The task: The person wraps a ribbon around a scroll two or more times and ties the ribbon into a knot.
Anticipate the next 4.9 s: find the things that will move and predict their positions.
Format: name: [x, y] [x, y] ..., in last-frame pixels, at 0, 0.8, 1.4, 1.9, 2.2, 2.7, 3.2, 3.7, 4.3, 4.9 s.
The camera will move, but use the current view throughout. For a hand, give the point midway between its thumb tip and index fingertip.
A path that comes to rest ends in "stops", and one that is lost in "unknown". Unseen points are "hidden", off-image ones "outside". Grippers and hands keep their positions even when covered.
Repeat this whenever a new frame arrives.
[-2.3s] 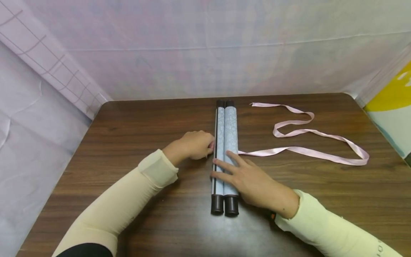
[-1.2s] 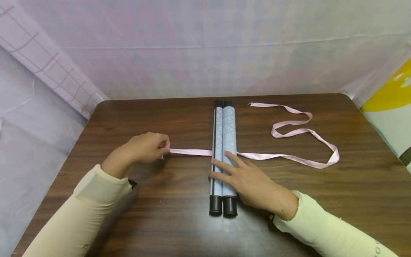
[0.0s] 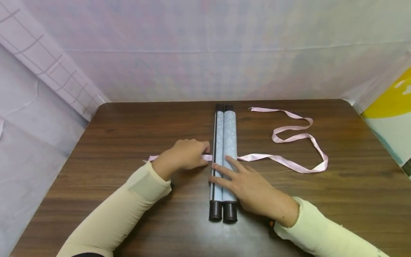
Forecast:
pink satin ribbon: [289, 163] [287, 162] [274, 162] [273, 161] [269, 156] [264, 152] [265, 154] [267, 154] [266, 154] [265, 156]
left hand: [206, 158] [209, 157] [202, 155] [197, 147] [194, 143] [183, 134] [180, 129] [206, 152] [205, 160] [202, 158]

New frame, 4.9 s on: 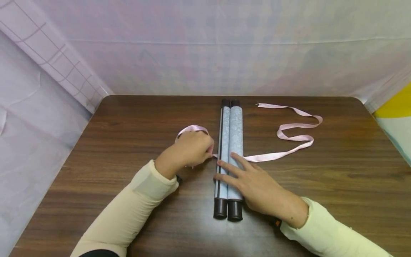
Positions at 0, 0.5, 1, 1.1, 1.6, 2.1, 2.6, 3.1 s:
pink satin ribbon: [273, 156] [269, 159] [267, 157] [265, 156] [260, 154] stops
left hand: [208, 156] [195, 148] [179, 136] [177, 134] [167, 122] [176, 123] [203, 146] [206, 155]

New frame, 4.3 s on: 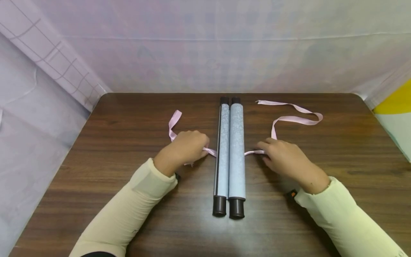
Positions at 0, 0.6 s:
left hand: [204, 153] [200, 141]
right hand: [257, 153] [277, 152]

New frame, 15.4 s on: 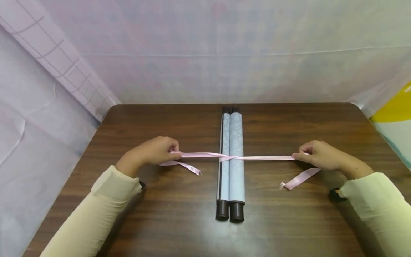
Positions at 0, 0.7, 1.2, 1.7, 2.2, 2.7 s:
left hand: [177, 157] [212, 149] [212, 153] [207, 154] stops
right hand: [298, 158] [255, 152] [262, 160] [291, 159] [295, 181] [300, 175]

